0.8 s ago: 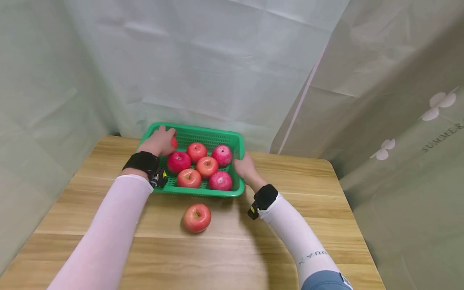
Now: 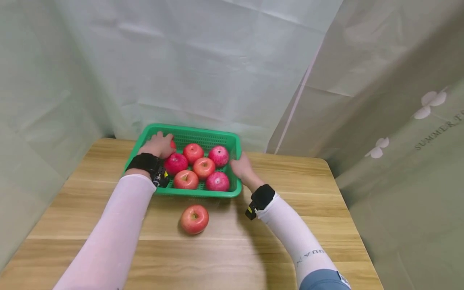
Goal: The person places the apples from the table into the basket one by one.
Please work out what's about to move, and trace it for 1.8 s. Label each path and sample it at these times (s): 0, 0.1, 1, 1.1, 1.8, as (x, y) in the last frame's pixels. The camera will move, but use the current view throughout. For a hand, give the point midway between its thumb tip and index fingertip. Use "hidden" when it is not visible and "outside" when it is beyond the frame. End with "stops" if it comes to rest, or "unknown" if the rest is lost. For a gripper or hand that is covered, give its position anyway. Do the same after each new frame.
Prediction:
left hand: (164, 144) (164, 144) (165, 144) (165, 143) (172, 135)

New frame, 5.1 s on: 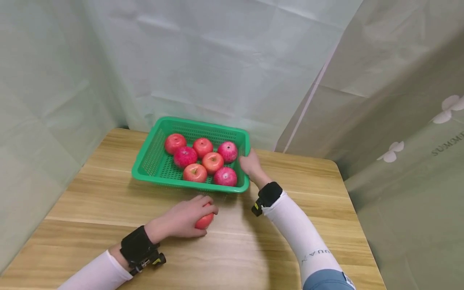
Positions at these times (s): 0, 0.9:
red apple: (202, 216) (178, 180)
left hand: (204, 225) (183, 182)

